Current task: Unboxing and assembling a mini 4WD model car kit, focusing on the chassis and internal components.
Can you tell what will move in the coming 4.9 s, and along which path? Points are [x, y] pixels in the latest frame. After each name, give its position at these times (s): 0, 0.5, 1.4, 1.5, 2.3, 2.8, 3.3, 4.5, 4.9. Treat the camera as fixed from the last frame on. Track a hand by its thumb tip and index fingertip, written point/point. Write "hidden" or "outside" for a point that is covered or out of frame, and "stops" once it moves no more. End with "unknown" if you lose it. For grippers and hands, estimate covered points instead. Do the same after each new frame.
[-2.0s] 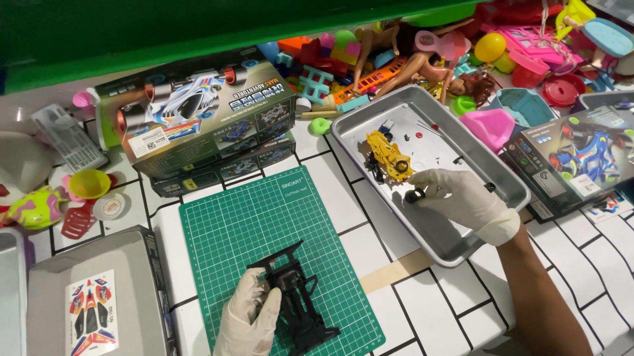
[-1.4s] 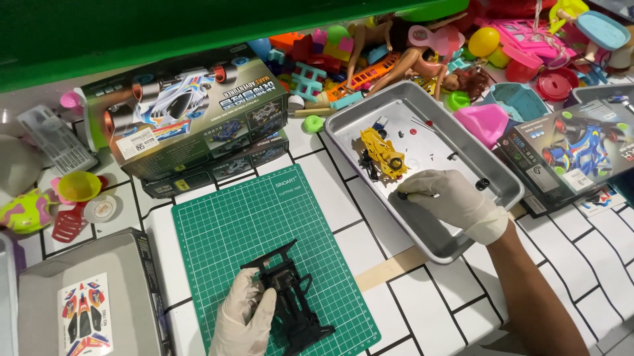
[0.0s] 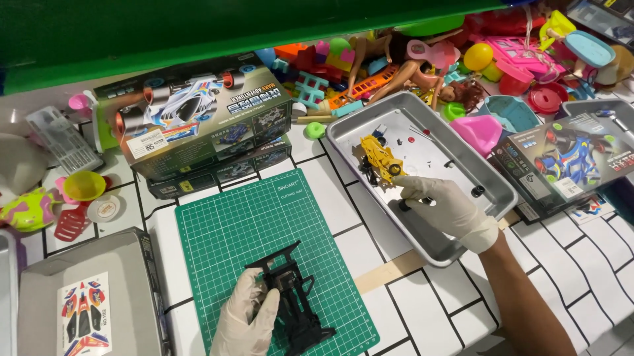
black wheel: [394, 168] [394, 168] [394, 168] [394, 168] [394, 168] [394, 168] [405, 158] [438, 184] [437, 183]
black wheel: [477, 191] [477, 191] [477, 191] [477, 191] [477, 191] [436, 185] hidden [464, 217] [464, 217]
right hand: [413, 201]/[395, 179] [411, 209]/[396, 185] [407, 213]/[398, 200] [407, 213]/[397, 200] [483, 193]/[472, 180] [432, 192]/[431, 182] [405, 166]/[398, 159] [443, 187]/[440, 182] [445, 187]/[443, 184]

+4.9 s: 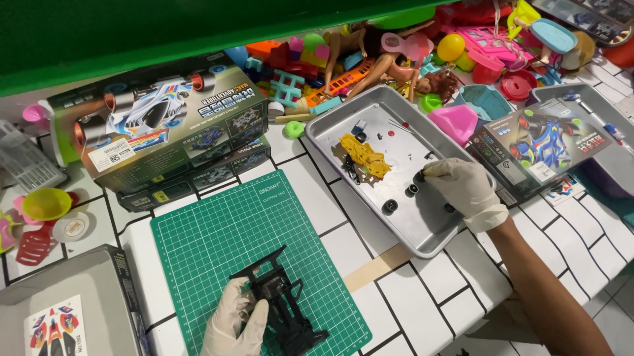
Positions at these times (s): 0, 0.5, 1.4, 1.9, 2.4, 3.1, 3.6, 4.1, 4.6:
black wheel: [420, 176] [430, 190] stops
yellow plastic parts sprue: [364, 156] [364, 156] [364, 156] [364, 156] [364, 156] [364, 156] [366, 156] [359, 147] [352, 137]
right hand: [428, 179]/[426, 177] [428, 173]/[423, 170] [432, 176]/[429, 187] [431, 174]/[409, 125] [448, 206]/[444, 200] [420, 171]/[406, 156] [372, 141]/[365, 141] [358, 156]/[341, 158] [361, 161]/[364, 163]

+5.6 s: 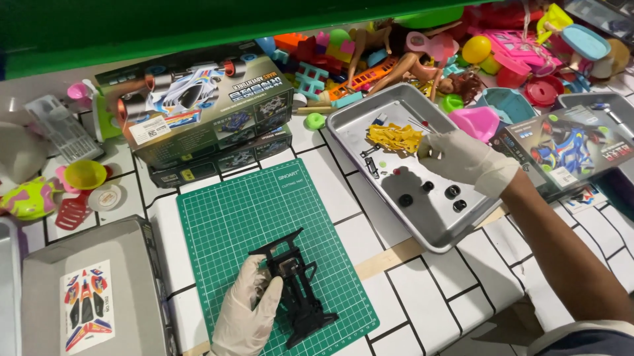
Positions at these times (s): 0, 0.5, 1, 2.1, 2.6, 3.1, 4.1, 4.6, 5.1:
black wheel: [427, 186] [427, 186] [427, 186] [435, 192] [436, 206] [441, 210] [435, 196] stops
black wheel: [452, 192] [429, 174] stops
right hand: [425, 158]/[420, 161] [435, 195]/[432, 193] [438, 188]/[433, 168] [436, 202]/[431, 186] [438, 215]/[430, 196] [443, 216]/[432, 207] [443, 201]/[432, 188] [440, 202]/[432, 198] [439, 200]/[431, 194]

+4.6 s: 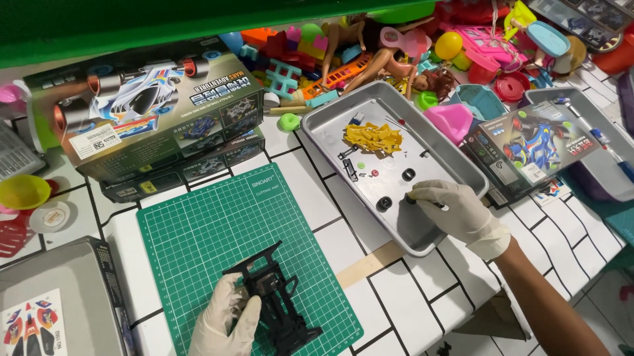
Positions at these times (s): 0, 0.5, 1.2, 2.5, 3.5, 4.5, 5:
left hand: [257, 300]/[251, 274] [258, 300]/[250, 273] [243, 291]/[252, 277] [257, 297]/[249, 274] [251, 296]/[249, 273] [257, 299]/[257, 279] [257, 296]/[254, 277]
right hand: [418, 202]/[410, 197] [417, 199]/[409, 193] [416, 201]/[407, 194] [418, 200]/[407, 195] [414, 210]/[406, 198] [432, 197]/[414, 182] [438, 205]/[426, 193]

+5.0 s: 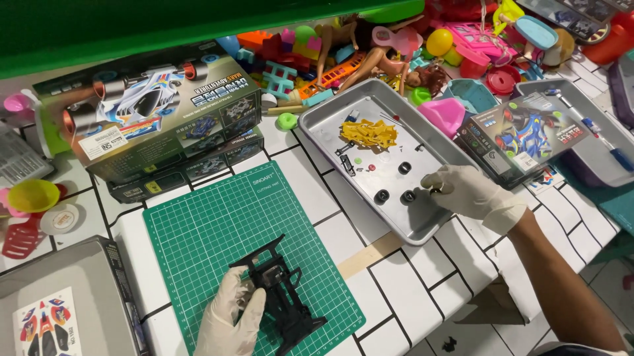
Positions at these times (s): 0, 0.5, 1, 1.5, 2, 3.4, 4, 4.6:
right hand: [434, 196]/[423, 185] [413, 166]/[403, 156] [412, 171]/[404, 159] [411, 171]/[405, 161] [413, 169]/[406, 165] [414, 169]/[401, 129] [432, 161]/[428, 156] [375, 169]/[368, 162]

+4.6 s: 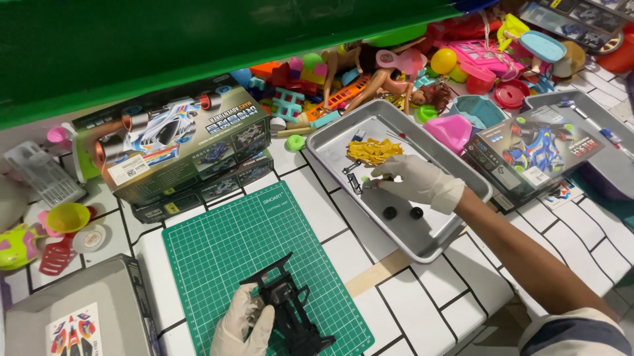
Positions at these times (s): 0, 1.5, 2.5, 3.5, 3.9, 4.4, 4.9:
small silver motor: [359, 136] hidden [373, 112] [307, 258] stops
left hand: [272, 307]/[263, 287] [265, 304]/[263, 283] [251, 301]/[254, 291] [258, 307]/[252, 296] stops
right hand: [381, 185]/[374, 179] [351, 135]/[357, 130] [369, 120]/[366, 118] [377, 128]/[370, 129] [380, 122]/[375, 125] [348, 256]/[346, 256] [358, 186]/[357, 178]

